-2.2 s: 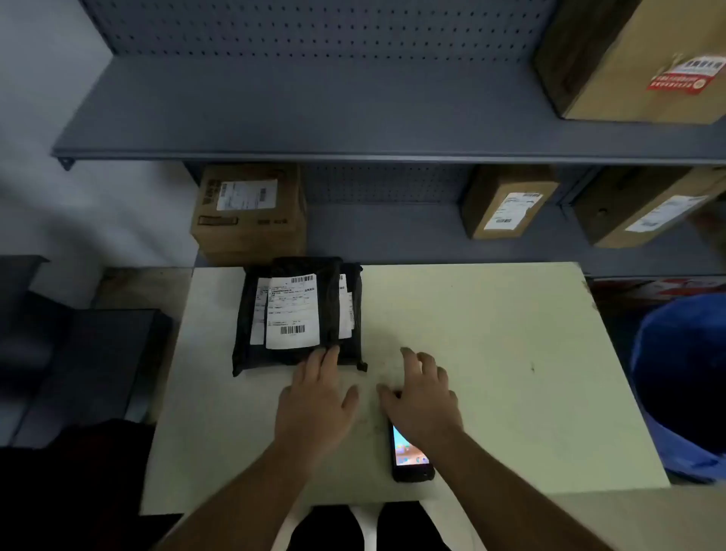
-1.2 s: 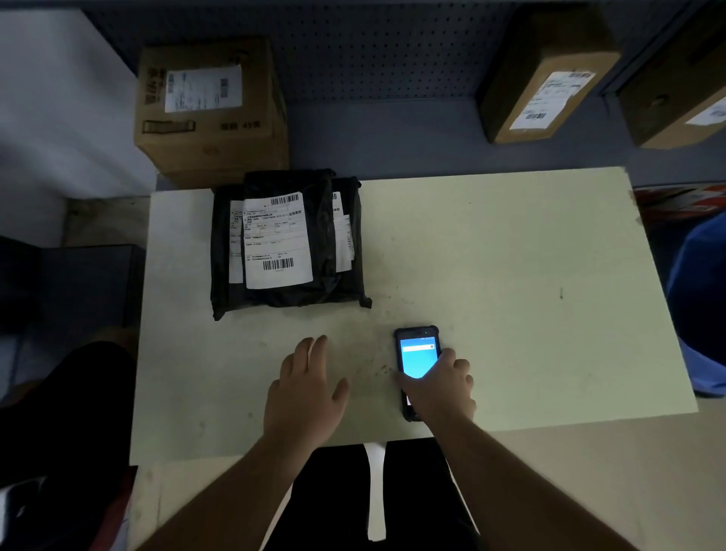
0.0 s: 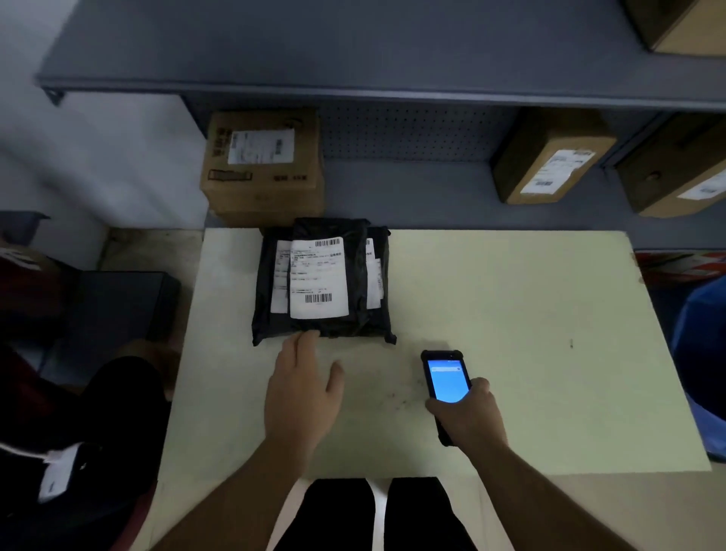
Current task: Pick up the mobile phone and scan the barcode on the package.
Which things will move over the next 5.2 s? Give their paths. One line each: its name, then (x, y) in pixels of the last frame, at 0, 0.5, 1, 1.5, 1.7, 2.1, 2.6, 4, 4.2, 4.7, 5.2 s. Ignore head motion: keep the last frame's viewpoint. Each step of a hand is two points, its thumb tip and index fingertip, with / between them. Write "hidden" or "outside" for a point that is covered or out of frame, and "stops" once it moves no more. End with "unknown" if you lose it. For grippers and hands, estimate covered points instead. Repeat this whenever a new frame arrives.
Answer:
black mobile phone: (449, 394) (435, 362) (455, 364) (459, 358) (457, 356) (448, 350) (447, 353) (487, 353) (517, 357) (584, 362) (619, 366)
black plastic package with white label: (328, 275) (328, 275) (329, 267) (333, 263) (337, 265) (347, 270) (367, 265) (410, 278) (432, 283) (471, 293) (510, 285)
left hand: (336, 364)/(317, 335) (326, 311)/(281, 303) (354, 304)/(292, 304) (358, 304)/(300, 297) (351, 309)/(307, 303) (350, 311)/(338, 299) (362, 317)/(346, 294) (415, 325)/(403, 313) (440, 328)/(426, 313) (475, 331)/(460, 320) (515, 320)/(507, 315)
right hand: (430, 408)/(460, 395) (421, 379)/(444, 361) (437, 382)/(461, 366) (439, 374)/(463, 358) (440, 372)/(462, 356) (429, 366)/(454, 347) (426, 370)/(449, 355) (465, 365)/(492, 366) (494, 369)/(521, 372) (567, 371)/(578, 373) (608, 371)/(610, 378)

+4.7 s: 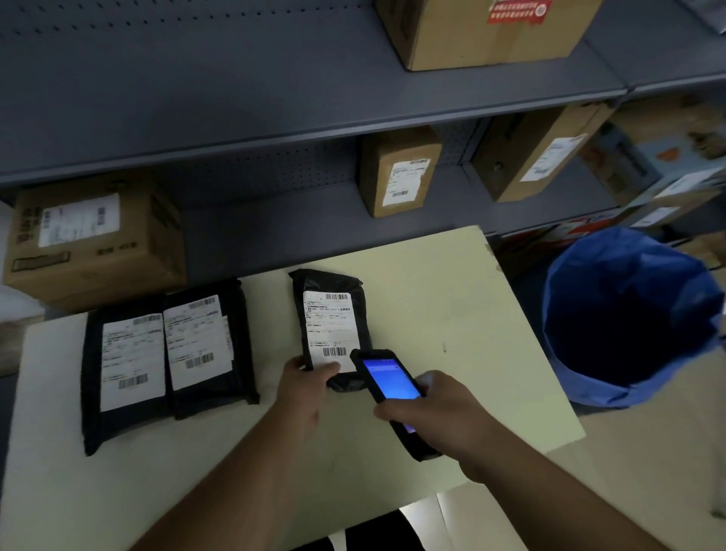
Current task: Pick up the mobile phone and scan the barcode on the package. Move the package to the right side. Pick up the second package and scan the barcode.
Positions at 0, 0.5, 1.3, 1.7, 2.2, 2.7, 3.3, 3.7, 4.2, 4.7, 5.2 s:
black mobile phone: (398, 396) (444, 385) (458, 383) (403, 389) (290, 421) (193, 445) (183, 447) (199, 446) (210, 447) (208, 446) (198, 442)
black plastic package with white label: (331, 328) (371, 310) (398, 296) stops
black plastic package with white label: (128, 368) (128, 368) (128, 368) (128, 368) (128, 368) (128, 368) (140, 363) (146, 362) (145, 360) (137, 361) (95, 339)
left hand: (337, 369)/(327, 359) (379, 345)/(373, 340) (396, 333)/(385, 326) (349, 335)/(325, 327) (232, 373)/(219, 360) (114, 414)/(86, 408) (153, 393)/(119, 405) (167, 391)/(117, 411) (157, 393)/(122, 412) (130, 409)/(126, 409) (88, 407)/(83, 396)
right hand: (383, 411)/(404, 405) (432, 394)/(448, 394) (445, 389)/(460, 389) (389, 401)/(406, 392) (269, 444)/(297, 422) (164, 465)/(206, 439) (155, 461)/(193, 436) (175, 459)/(210, 438) (184, 465)/(221, 441) (180, 467)/(219, 443) (167, 474)/(216, 442)

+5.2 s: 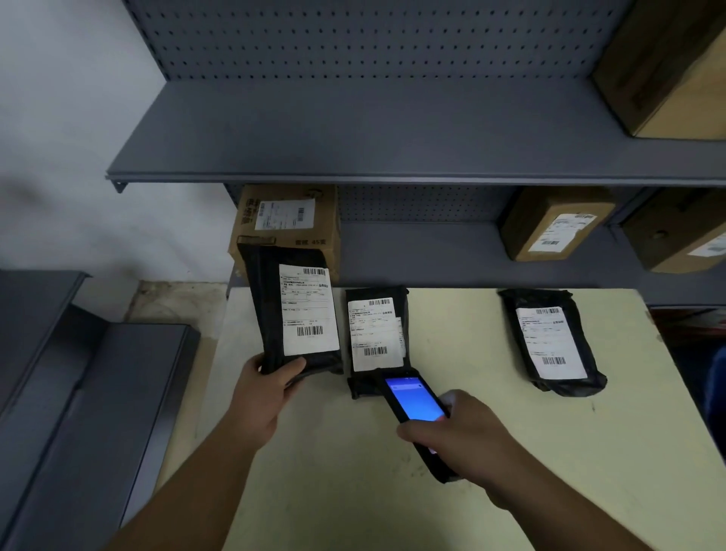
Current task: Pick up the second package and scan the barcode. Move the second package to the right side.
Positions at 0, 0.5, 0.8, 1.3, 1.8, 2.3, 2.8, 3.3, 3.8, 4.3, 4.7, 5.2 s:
black mobile phone: (420, 416) (423, 404) (426, 406) (425, 405) (446, 401) (516, 398) (581, 408) (627, 415) (609, 412) (525, 406) (467, 409) (458, 403)
black plastic package with white label: (297, 310) (344, 316) (354, 317) (359, 321) (373, 323) (441, 327) (487, 329) (511, 325) (521, 327) (505, 327) stops
left hand: (300, 363)/(289, 353) (343, 377)/(326, 360) (353, 377)/(334, 359) (357, 381)/(337, 361) (369, 379)/(352, 366) (435, 375)/(429, 370) (481, 371)/(470, 367) (499, 369)/(484, 357) (500, 366)/(477, 363) (431, 356)/(413, 341) (372, 366)/(340, 356) (402, 360)/(355, 364)
right hand: (403, 433)/(426, 421) (401, 421)/(429, 408) (406, 421)/(432, 410) (405, 417)/(433, 410) (428, 412)/(451, 412) (500, 405)/(517, 409) (568, 411)/(580, 414) (612, 417)/(630, 422) (597, 415)/(610, 424) (511, 411)/(525, 412) (452, 415)/(469, 415) (444, 411)/(462, 412)

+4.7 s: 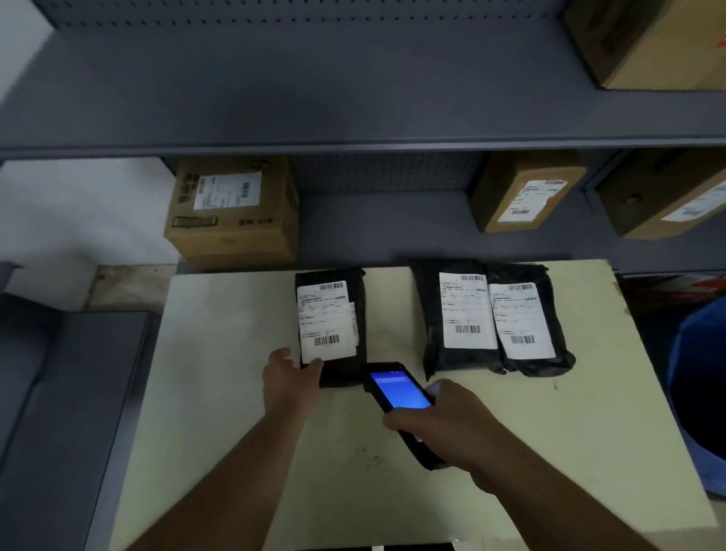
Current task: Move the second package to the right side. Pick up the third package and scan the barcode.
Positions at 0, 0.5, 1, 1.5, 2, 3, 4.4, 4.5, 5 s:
black mobile phone: (407, 408) (398, 400) (415, 397) (431, 406) (435, 408) (395, 410) (571, 392) (586, 392) (614, 399)
black plastic package with white label: (331, 326) (329, 322) (342, 319) (347, 323) (350, 325) (344, 321) (493, 300) (499, 300) (512, 303)
left hand: (319, 359)/(286, 348) (353, 349)/(306, 354) (363, 350)/(319, 347) (355, 359)/(318, 350) (347, 378)/(334, 359) (343, 385)/(321, 357) (491, 356)/(498, 348) (498, 352)/(505, 346) (520, 349)/(510, 347)
right hand: (388, 418)/(412, 413) (382, 412)/(405, 410) (399, 408)/(424, 408) (413, 418)/(435, 413) (416, 420)/(441, 410) (372, 426)/(404, 412) (545, 397)/(554, 398) (561, 398)/(571, 401) (589, 402)/(603, 400)

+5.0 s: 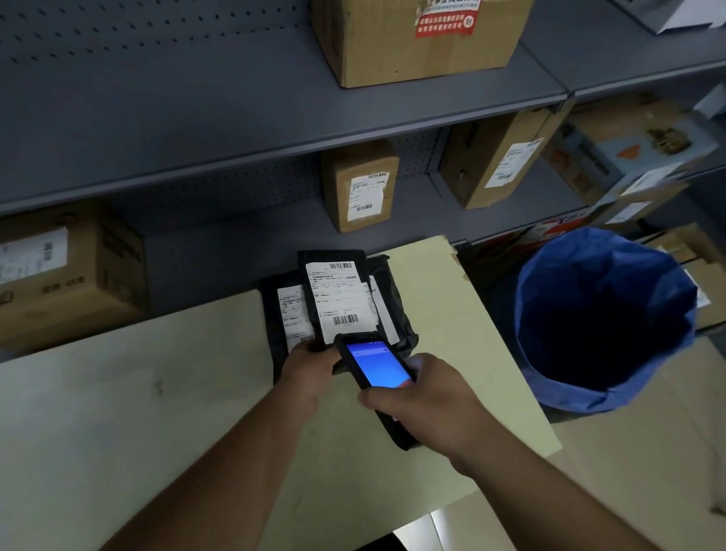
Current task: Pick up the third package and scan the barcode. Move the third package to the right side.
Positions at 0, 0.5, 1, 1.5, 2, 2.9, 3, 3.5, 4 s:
black mobile phone: (382, 384) (358, 403) (278, 448) (253, 492) (259, 509) (254, 514) stops
left hand: (348, 348)/(346, 347) (313, 350)/(314, 367) (212, 410)/(204, 410) (164, 481)/(162, 470) (155, 524)/(155, 506) outside/(145, 541) outside/(147, 542) (142, 548)/(141, 517) (125, 492)/(115, 458)
right hand: (367, 393)/(389, 384) (343, 419)/(370, 403) (260, 467)/(298, 440) (233, 509)/(274, 479) (235, 523)/(278, 490) (228, 528)/(279, 486) (226, 526)/(279, 480) (216, 510)/(261, 460) (172, 470)/(225, 407)

